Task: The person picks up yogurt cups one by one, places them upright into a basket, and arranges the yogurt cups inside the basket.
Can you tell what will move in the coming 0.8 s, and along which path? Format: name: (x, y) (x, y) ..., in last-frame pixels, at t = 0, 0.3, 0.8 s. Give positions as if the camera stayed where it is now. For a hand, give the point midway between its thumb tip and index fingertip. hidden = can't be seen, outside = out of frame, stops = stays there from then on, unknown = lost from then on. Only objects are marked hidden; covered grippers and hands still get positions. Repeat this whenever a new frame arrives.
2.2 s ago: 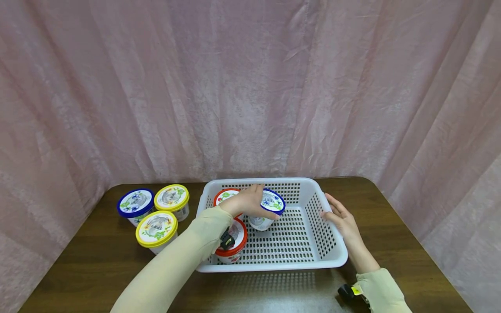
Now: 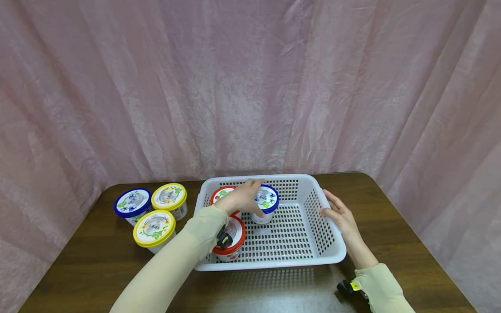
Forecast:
left hand: (264, 195) (266, 193) (250, 174)

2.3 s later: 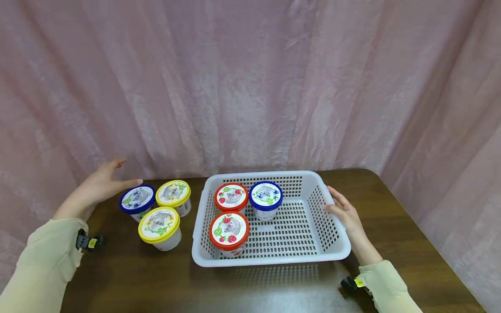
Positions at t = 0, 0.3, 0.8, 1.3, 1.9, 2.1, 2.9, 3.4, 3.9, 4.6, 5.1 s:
blue-lidded yogurt cup: (139, 203) (139, 203) (139, 202) (139, 202) (138, 202) (138, 202) (124, 189) (132, 172) (161, 166) (200, 163) (219, 157)
left hand: (132, 169) (135, 181) (138, 193) (134, 198) (133, 199) (132, 199) (117, 184) (127, 167) (157, 161) (196, 159) (216, 153)

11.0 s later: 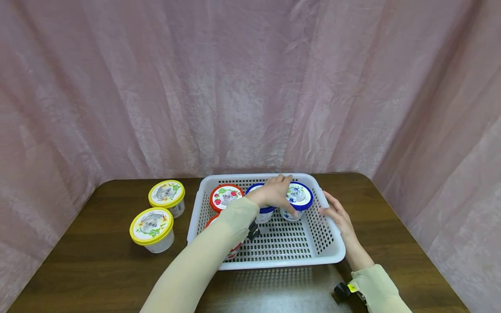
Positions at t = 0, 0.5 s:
left hand: (292, 193) (290, 164)

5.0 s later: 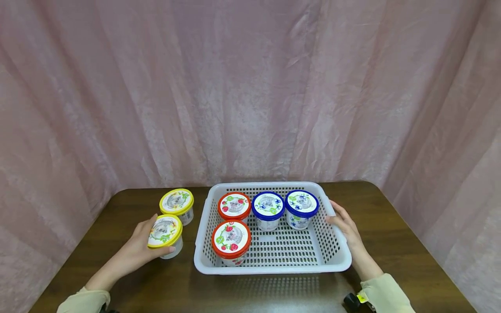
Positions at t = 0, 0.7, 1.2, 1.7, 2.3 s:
yellow-lidded yogurt cup: (166, 236) (165, 236) (157, 223) (169, 194) (216, 177)
left hand: (163, 230) (161, 229) (154, 216) (165, 187) (214, 172)

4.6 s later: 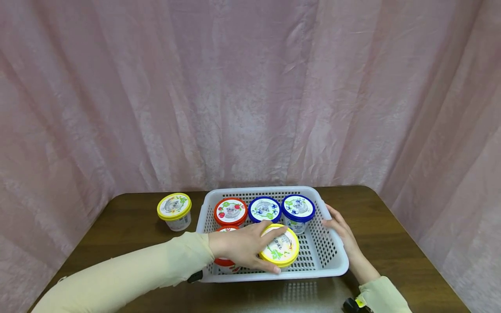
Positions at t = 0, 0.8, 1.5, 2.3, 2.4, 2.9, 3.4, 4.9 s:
yellow-lidded yogurt cup: (278, 247) (273, 247) (268, 248) stops
left hand: (281, 247) (277, 249) (270, 249) (264, 250) (264, 248) (251, 229) (221, 204) (182, 207)

